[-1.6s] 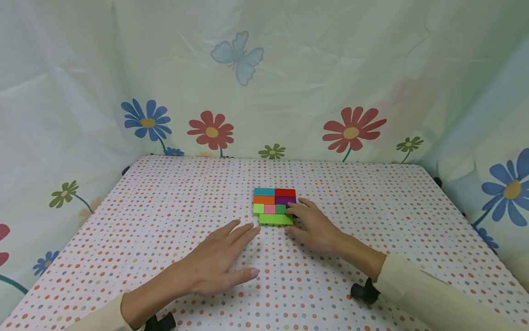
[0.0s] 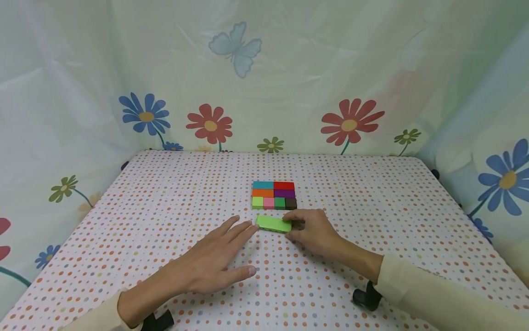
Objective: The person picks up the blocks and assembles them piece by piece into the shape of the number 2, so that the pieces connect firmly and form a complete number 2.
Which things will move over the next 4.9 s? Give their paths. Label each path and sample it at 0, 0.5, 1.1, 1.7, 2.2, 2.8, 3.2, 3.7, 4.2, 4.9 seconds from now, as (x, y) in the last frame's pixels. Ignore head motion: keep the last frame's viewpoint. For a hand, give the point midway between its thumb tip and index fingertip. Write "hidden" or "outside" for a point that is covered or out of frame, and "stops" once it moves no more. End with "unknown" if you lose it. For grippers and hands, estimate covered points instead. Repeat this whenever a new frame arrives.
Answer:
long lime green block: (274, 224) (274, 234) (272, 253) (271, 264) stops
right hand: (295, 228) (295, 236) (295, 255) (294, 267) (295, 269) (294, 264) (296, 239) (307, 204) (307, 194) (306, 183)

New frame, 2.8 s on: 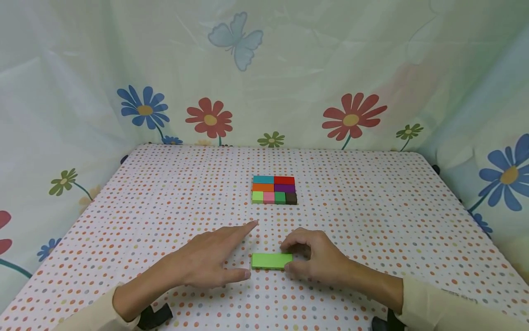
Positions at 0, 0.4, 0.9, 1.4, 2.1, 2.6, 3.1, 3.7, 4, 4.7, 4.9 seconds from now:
right hand: (294, 259) (296, 234) (307, 200) (308, 189) (306, 178) (300, 176) (299, 175) (297, 176) (297, 177) (300, 178) (303, 178)

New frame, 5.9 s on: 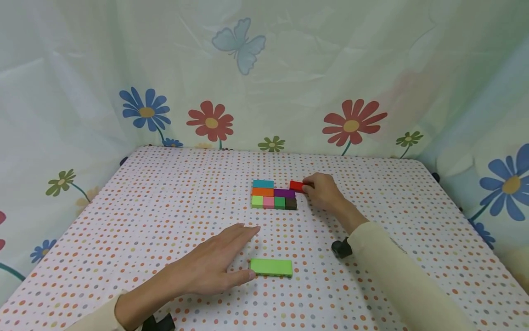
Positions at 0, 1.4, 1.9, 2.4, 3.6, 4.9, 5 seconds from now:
red block: (300, 187) (305, 189) (304, 190) (305, 194) (305, 213) (307, 249) (307, 251)
right hand: (315, 184) (319, 189) (320, 191) (320, 195) (320, 214) (321, 250) (321, 252)

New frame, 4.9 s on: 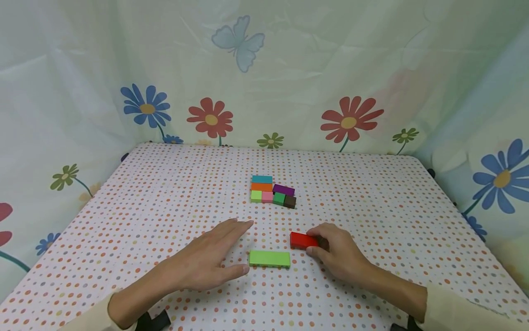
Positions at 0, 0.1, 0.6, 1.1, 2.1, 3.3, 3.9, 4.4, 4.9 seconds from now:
red block: (304, 242) (304, 244) (305, 255) (304, 259) stops
right hand: (317, 243) (318, 245) (317, 255) (317, 259) (314, 259) (302, 231) (303, 219) (302, 214) (303, 207)

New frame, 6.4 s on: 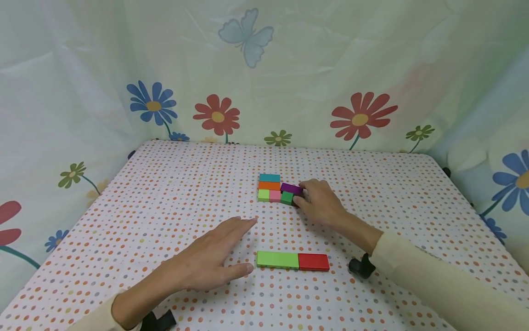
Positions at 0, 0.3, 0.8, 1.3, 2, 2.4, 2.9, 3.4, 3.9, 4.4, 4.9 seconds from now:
purple block: (292, 189) (292, 189) (291, 188) (291, 189) (291, 188) (291, 189) (291, 188) (291, 188) (287, 192) (282, 198) (279, 205)
right hand: (309, 191) (310, 187) (307, 186) (304, 188) (305, 187) (306, 186) (308, 183) (309, 183) (305, 188) (298, 194) (295, 201)

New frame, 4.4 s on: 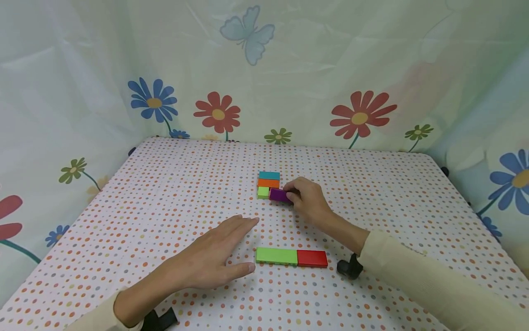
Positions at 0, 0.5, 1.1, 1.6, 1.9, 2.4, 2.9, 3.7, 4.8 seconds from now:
purple block: (281, 196) (278, 203) (277, 209) (276, 212) (276, 215) (274, 219) (273, 224) (273, 228) (271, 236)
right hand: (298, 192) (294, 198) (292, 204) (291, 207) (290, 210) (289, 214) (287, 217) (286, 221) (284, 227)

